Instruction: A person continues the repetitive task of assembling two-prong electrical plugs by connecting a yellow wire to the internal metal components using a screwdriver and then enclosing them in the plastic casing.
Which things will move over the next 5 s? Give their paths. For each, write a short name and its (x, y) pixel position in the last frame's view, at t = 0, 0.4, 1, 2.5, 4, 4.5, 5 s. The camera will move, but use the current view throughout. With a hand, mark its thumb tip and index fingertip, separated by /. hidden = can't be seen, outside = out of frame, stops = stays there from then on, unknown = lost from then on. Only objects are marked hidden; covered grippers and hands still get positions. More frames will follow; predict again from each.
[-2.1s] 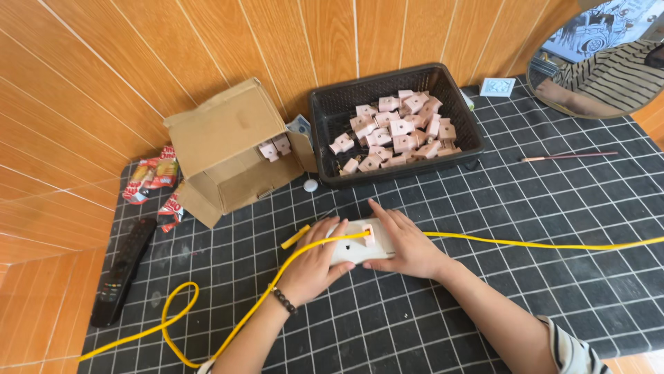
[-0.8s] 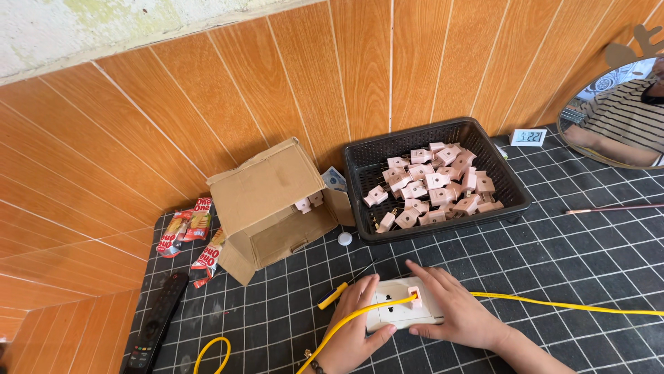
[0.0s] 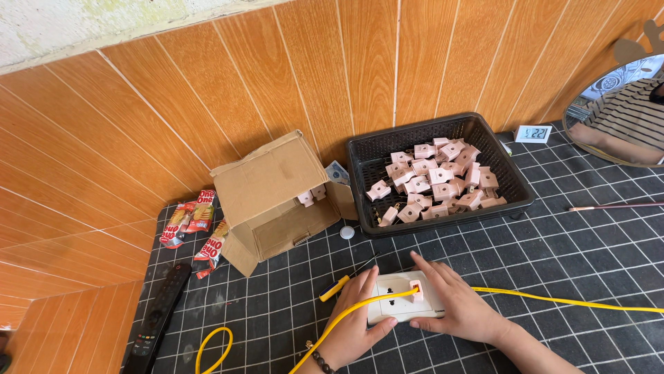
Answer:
right hand: (409, 327)/(414, 255) (410, 325)/(402, 274) (409, 326)/(412, 256) (411, 324)/(404, 271) (411, 325)/(404, 271) (409, 328)/(413, 256) (410, 327)/(410, 260)

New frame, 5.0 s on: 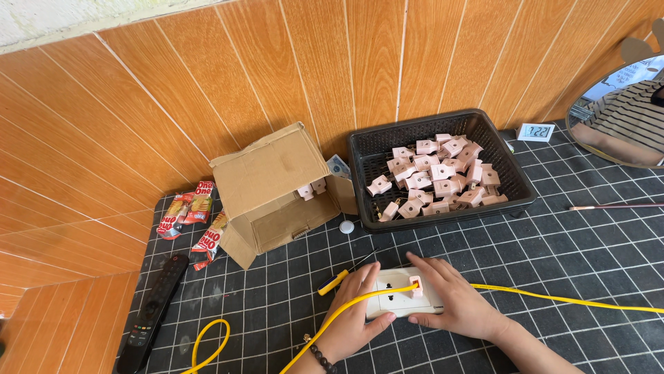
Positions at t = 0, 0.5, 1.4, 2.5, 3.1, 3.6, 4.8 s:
white power socket with cord: (402, 293) (402, 293) (402, 293) (402, 293) (402, 293) (402, 293) (557, 285)
yellow wire: (314, 340) (314, 340) (314, 340) (314, 340) (314, 340) (314, 340) (295, 359)
pink plug casing: (416, 287) (416, 287) (416, 287) (416, 287) (416, 287) (416, 287) (398, 307)
left hand: (395, 313)/(380, 265) (395, 314)/(376, 263) (394, 313)/(381, 266) (394, 314)/(379, 265) (393, 315)/(386, 276) (393, 314)/(386, 274) (390, 322)/(392, 298)
right hand: (408, 321)/(409, 255) (408, 323)/(411, 252) (408, 322)/(410, 255) (408, 322)/(405, 260) (409, 320)/(409, 281) (408, 321)/(404, 267) (555, 321)/(616, 267)

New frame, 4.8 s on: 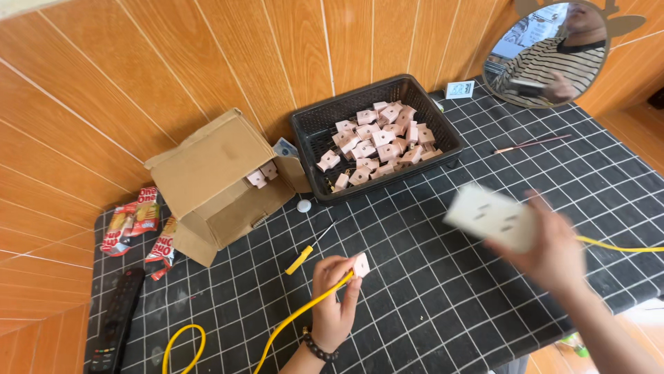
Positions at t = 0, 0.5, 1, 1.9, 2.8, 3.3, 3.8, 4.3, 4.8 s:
white power socket with cord: (492, 218) (544, 194) stops
yellow wire: (273, 336) (266, 350) outside (300, 324) (260, 366) (258, 365) outside outside outside
yellow screwdriver: (303, 257) (303, 257) (303, 257) (314, 244) (335, 262) (334, 260) (328, 259) (325, 262) (320, 259)
pink plug casing: (360, 265) (365, 259) (371, 229) (383, 217) (380, 224) stops
left hand: (355, 279)/(353, 258) (355, 279)/(356, 263) (359, 283)/(370, 254) (307, 255)/(312, 242) (339, 269)/(334, 255) (337, 268)/(333, 253) (317, 262)/(325, 254) (314, 256)/(325, 257) (326, 258)/(323, 241)
right hand: (493, 248)/(531, 192) (524, 215)/(593, 182) (370, 232)/(366, 252) (384, 225)/(368, 208) (389, 216)/(364, 213) (386, 224)/(366, 214) (381, 237)/(371, 214) (376, 241)/(369, 216) (374, 242)/(367, 219)

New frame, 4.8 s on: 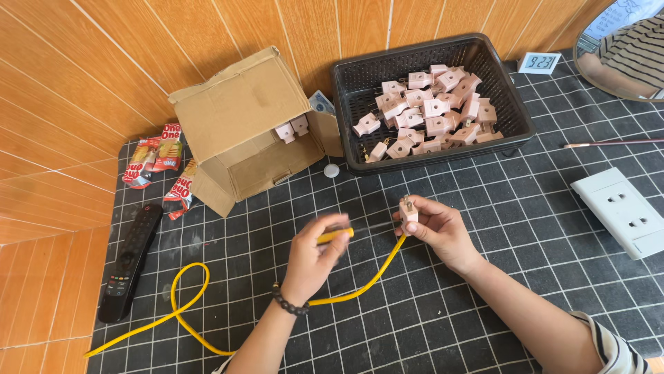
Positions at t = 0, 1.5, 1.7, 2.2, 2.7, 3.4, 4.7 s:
pink plug casing half: hidden hidden hidden hidden hidden (404, 213) (385, 206)
right hand: (403, 227)/(399, 200) (400, 226)/(397, 199) (401, 222)/(400, 197) (400, 224)/(397, 199) (400, 221)/(397, 201) (399, 221)/(396, 205) (406, 213)/(401, 203)

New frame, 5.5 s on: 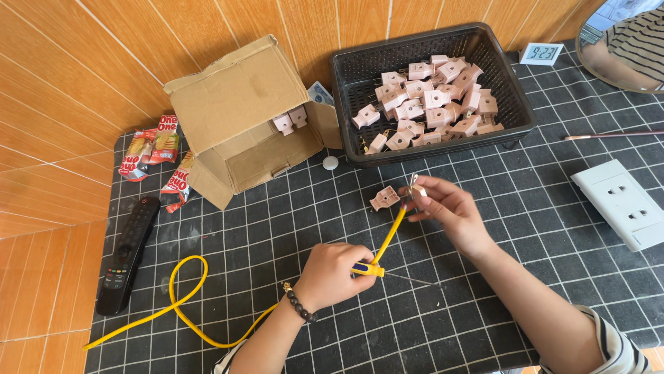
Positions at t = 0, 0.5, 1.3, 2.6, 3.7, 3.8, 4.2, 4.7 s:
yellow wire: (249, 331) (250, 330) (252, 327) (252, 328) (226, 348) stops
yellow screwdriver: (373, 270) (370, 270) (373, 274) (377, 279) (349, 231) stops
pink plug casing: (419, 193) (446, 180) (463, 181) (475, 187) stops
pink plug casing half: (385, 198) (385, 198) (436, 169) (453, 168) stops
metal plug prong: (410, 188) (392, 180) (399, 190) (407, 200) (406, 205) stops
metal plug prong: (415, 183) (398, 179) (404, 189) (415, 201) (416, 208) (416, 209) (414, 215) (413, 217)
left hand: (375, 273)/(371, 263) (372, 269)/(369, 260) (375, 275)/(372, 265) (375, 280)/(376, 269) (352, 237)/(352, 223) (351, 237)/(353, 224) (347, 235)/(357, 224) (343, 231)/(352, 223)
right hand: (422, 198)/(413, 179) (436, 191)/(445, 167) (400, 213)/(425, 169) (421, 195)/(412, 194) (421, 206)/(413, 204) (420, 208)/(413, 205) (415, 209)/(412, 207) (414, 206)/(409, 207)

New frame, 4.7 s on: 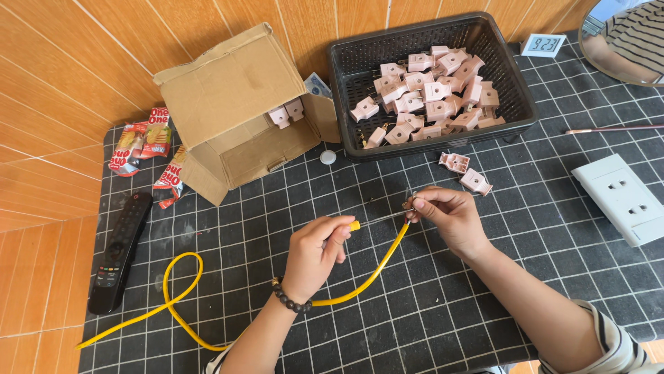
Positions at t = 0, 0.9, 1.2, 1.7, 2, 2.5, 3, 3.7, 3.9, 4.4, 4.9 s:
yellow wire: (223, 348) (240, 337) (250, 328) (251, 327) (251, 327) (225, 348) (225, 348) (227, 347) (227, 346) (226, 347) (249, 333)
yellow screwdriver: (353, 225) (354, 231) (374, 273) (375, 273) (378, 279) (352, 234) (349, 231) (358, 234) (353, 230) (351, 229) (375, 271)
metal plug prong: (408, 203) (408, 201) (407, 202) (401, 197) (394, 192) stops
left hand: (343, 227)/(351, 219) (349, 226)/(354, 229) (386, 283)/(370, 278) (380, 277)/(368, 277) (383, 285)/(371, 281) (355, 238)/(360, 226) (349, 231)/(358, 222) (351, 235)/(361, 225) (357, 241)/(361, 214) (351, 231)/(358, 220) (389, 291)/(381, 274)
right hand: (415, 202)/(409, 202) (415, 200)/(409, 197) (415, 204)/(408, 199) (420, 193)/(415, 185) (415, 204)/(403, 201) (415, 202)/(406, 199) (413, 204)/(407, 204) stops

